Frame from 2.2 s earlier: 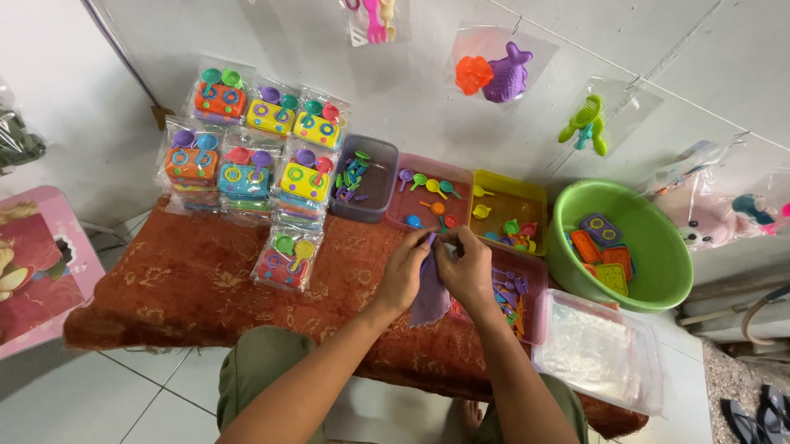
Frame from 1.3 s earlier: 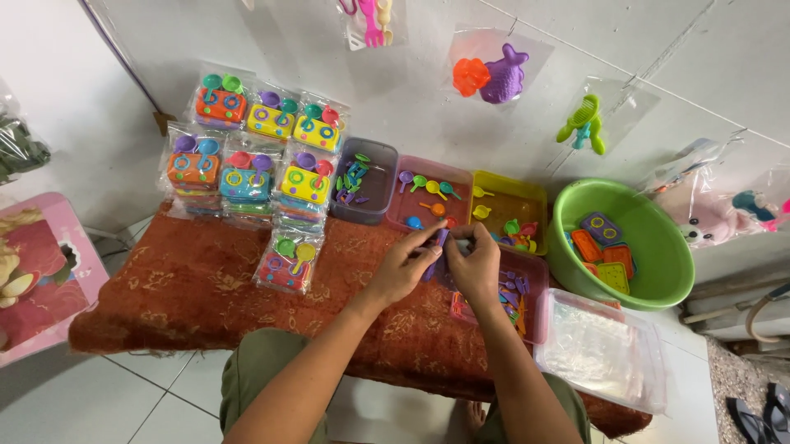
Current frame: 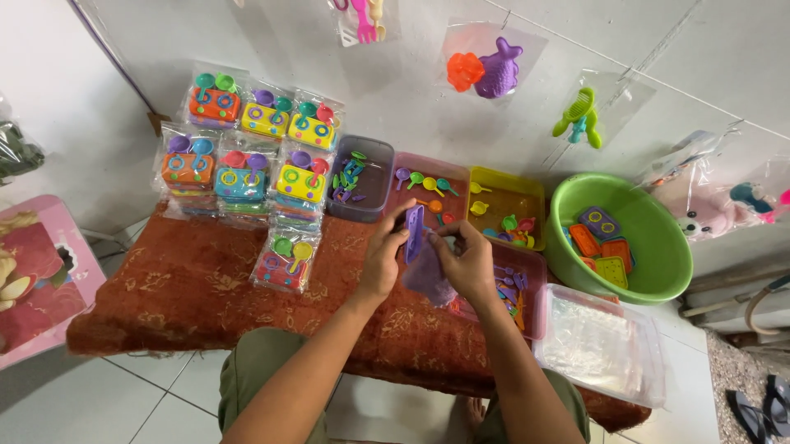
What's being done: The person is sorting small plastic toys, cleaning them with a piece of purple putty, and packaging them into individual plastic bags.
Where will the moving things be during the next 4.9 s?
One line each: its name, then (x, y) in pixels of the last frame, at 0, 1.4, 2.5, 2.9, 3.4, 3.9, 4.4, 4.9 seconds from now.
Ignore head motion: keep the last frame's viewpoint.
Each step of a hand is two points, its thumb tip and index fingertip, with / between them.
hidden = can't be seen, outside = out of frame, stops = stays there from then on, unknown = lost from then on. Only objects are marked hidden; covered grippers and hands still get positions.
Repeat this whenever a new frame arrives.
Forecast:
purple and white cloth: (428, 276) (432, 278) (408, 229) (404, 229) (430, 239) (410, 225) (418, 222) (406, 224)
purple toy stove: (413, 233) (416, 233) (392, 253) (398, 248) (404, 243) (402, 249) (410, 251) (397, 253)
left hand: (405, 231)/(413, 201) (412, 224)/(396, 218) (385, 217)/(401, 225) (377, 219)/(403, 209) (381, 212)/(409, 226) (388, 221)/(409, 217) (395, 219)/(425, 218) (367, 209)/(406, 219)
right hand: (434, 240)/(437, 235) (447, 232)/(453, 221) (398, 261)/(391, 234) (398, 260)/(389, 238) (446, 228)/(426, 247) (414, 245)/(408, 229) (424, 240)/(421, 222) (406, 255)/(400, 235)

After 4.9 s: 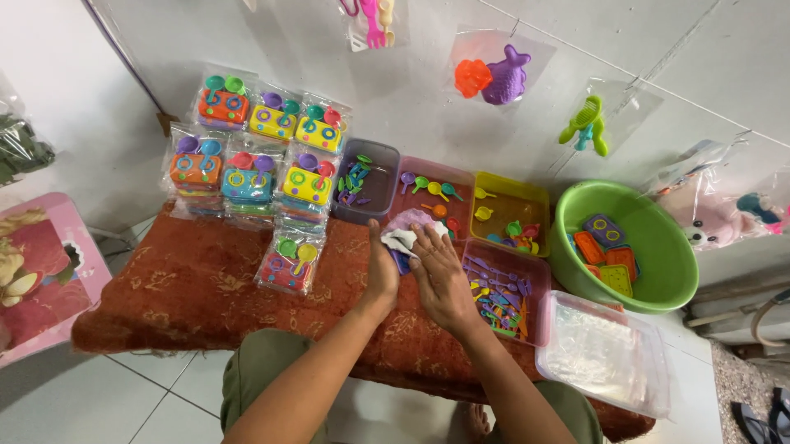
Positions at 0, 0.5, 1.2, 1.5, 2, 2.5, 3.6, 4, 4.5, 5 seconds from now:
purple and white cloth: (411, 229) (405, 230) (401, 236) (396, 239) (405, 231) (401, 234) (409, 229) (406, 230) (451, 245) (445, 224)
purple toy stove: (401, 258) (400, 260) (398, 260) (397, 261) (395, 261) hidden (399, 258) (400, 254) (411, 238) (420, 243)
left hand: (372, 214)/(411, 224) (371, 209)/(413, 213) (388, 202)/(420, 218) (361, 207)/(411, 224) (364, 214)/(401, 222) (370, 211)/(413, 217) (391, 210)/(418, 225) (388, 218)/(403, 208) (409, 229)/(408, 209) (426, 236)/(425, 212)
right hand: (411, 260)/(404, 240) (406, 266)/(398, 247) (403, 269)/(394, 251) (397, 273)/(390, 256) (406, 267)/(398, 254) (399, 272)/(388, 256) (411, 260)/(406, 240) (417, 260)/(406, 242) (480, 231)/(470, 243) (435, 248)/(441, 245)

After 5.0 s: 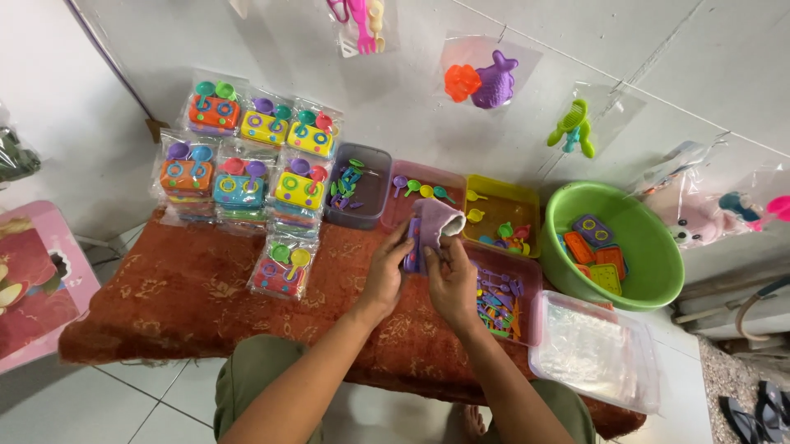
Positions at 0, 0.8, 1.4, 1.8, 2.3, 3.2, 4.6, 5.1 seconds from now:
purple and white cloth: (437, 227) (444, 239) (434, 244) (424, 252) (428, 256) (430, 235) (446, 253) (424, 259)
purple toy stove: (412, 245) (422, 250) (412, 245) (401, 238) (412, 244) (429, 251) (410, 242) (413, 250)
left hand: (418, 239)/(416, 215) (421, 245)/(424, 223) (413, 236)/(421, 223) (394, 228)/(400, 215) (413, 234)/(421, 223) (438, 255)/(435, 227) (426, 264)/(408, 225) (428, 273)/(424, 229)
right hand: (427, 251)/(433, 248) (445, 245)/(450, 244) (422, 257)/(427, 256) (420, 265)/(421, 268) (418, 261)/(423, 262) (447, 244)/(441, 235) (460, 240)/(447, 250) (427, 252)/(420, 229)

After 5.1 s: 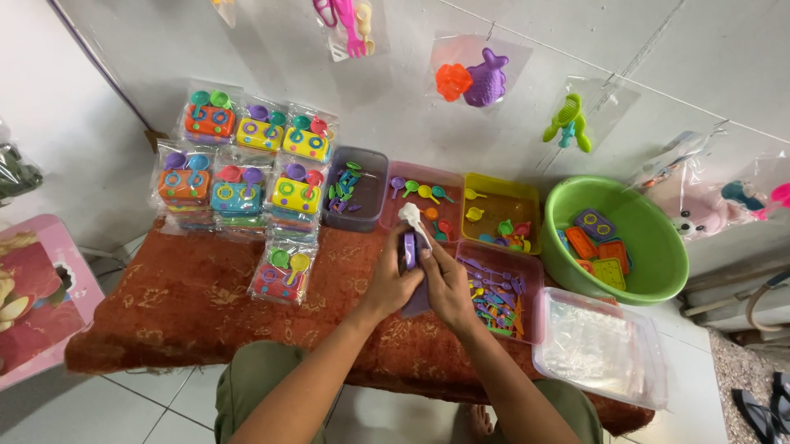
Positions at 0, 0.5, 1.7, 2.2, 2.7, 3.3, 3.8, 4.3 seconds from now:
purple and white cloth: (418, 259) (404, 232) (399, 238) (405, 237) (436, 265) (405, 281) (363, 266) (387, 269)
purple toy stove: (407, 250) (397, 258) hidden (386, 246) (382, 260) (388, 285) (393, 305) (393, 305)
left hand: (423, 273)/(418, 228) (395, 226)/(414, 232) (367, 223)/(399, 226) (376, 222)/(389, 228) (379, 239)/(378, 246) (393, 292)/(398, 257) (395, 280)/(396, 253) (316, 301)/(316, 284)
right hand: (421, 252)/(414, 229) (402, 264)/(393, 235) (385, 279)/(374, 253) (408, 261)/(401, 233) (462, 241)/(451, 247) (444, 248)/(434, 254) (493, 202)/(494, 199) (474, 216)/(476, 203)

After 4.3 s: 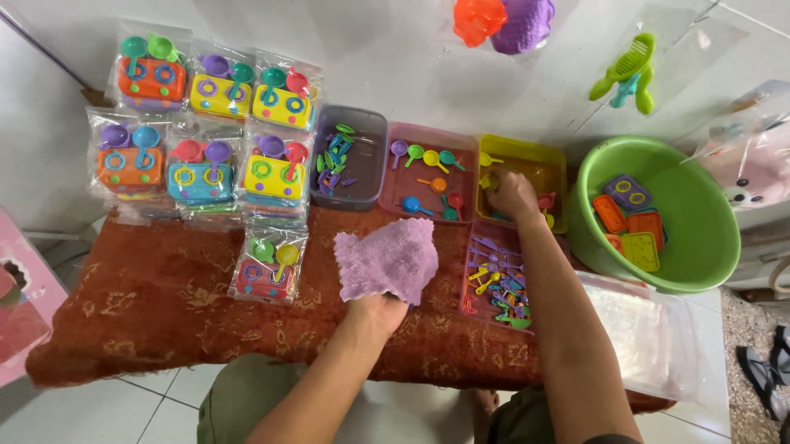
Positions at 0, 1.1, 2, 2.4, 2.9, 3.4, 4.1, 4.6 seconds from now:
purple and white cloth: (386, 260) (395, 255) (392, 269) (414, 266) (406, 267) (405, 275) (421, 268) (392, 268)
small yellow toy pot: (486, 181) (392, 252) hidden hidden hidden (417, 270) (414, 262) (413, 256)
left hand: (306, 302)/(305, 280) (396, 252)/(396, 247) (412, 246)/(412, 246) (415, 244)/(414, 239) (411, 245)/(414, 235) (406, 242)/(419, 226) (427, 248)/(430, 240) (422, 244)/(425, 245)
right hand: (487, 190)/(489, 173) (441, 223)/(425, 241) (412, 269)/(424, 276) (419, 279)/(427, 272) (415, 274)/(426, 275) (413, 287)/(431, 285) (424, 277)/(421, 251) (431, 263)/(422, 243)

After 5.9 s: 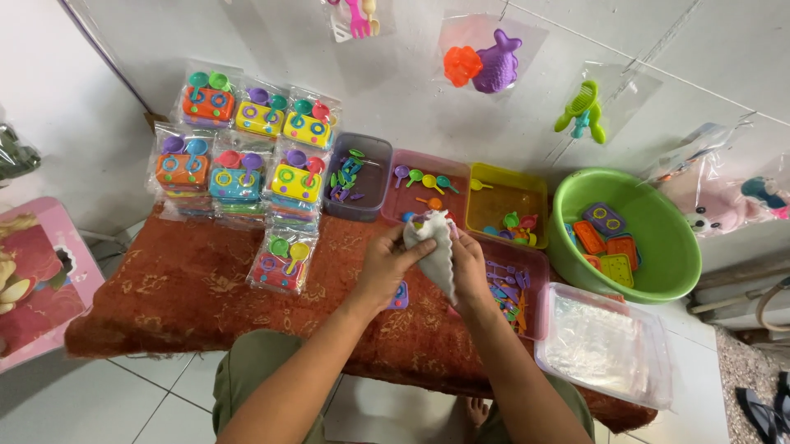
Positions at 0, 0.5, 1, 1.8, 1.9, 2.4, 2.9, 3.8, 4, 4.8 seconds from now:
purple and white cloth: (432, 252) (418, 237) (425, 245) (427, 226) (430, 228) (431, 236) (435, 260) (426, 229) (452, 232) (413, 252)
small yellow toy pot: (418, 220) hidden hidden (423, 226) (419, 224) (422, 229) (425, 228) (410, 226) (406, 237) hidden
left hand: (444, 241)/(433, 229) (412, 218)/(421, 223) (424, 229)/(419, 226) (406, 224)/(396, 196) (424, 232)/(419, 214) (427, 240)/(420, 215) (427, 236)/(431, 215) (405, 223)/(402, 216) (414, 241)/(404, 225) (405, 225)/(422, 222)
right hand: (444, 226)/(431, 233) (428, 235)/(423, 229) (424, 234)/(419, 239) (424, 239)/(432, 239) (418, 242)/(427, 239) (425, 249)/(430, 237) (427, 265)/(428, 240) (437, 234)/(435, 230) (479, 215)/(477, 219) (451, 217)/(452, 216)

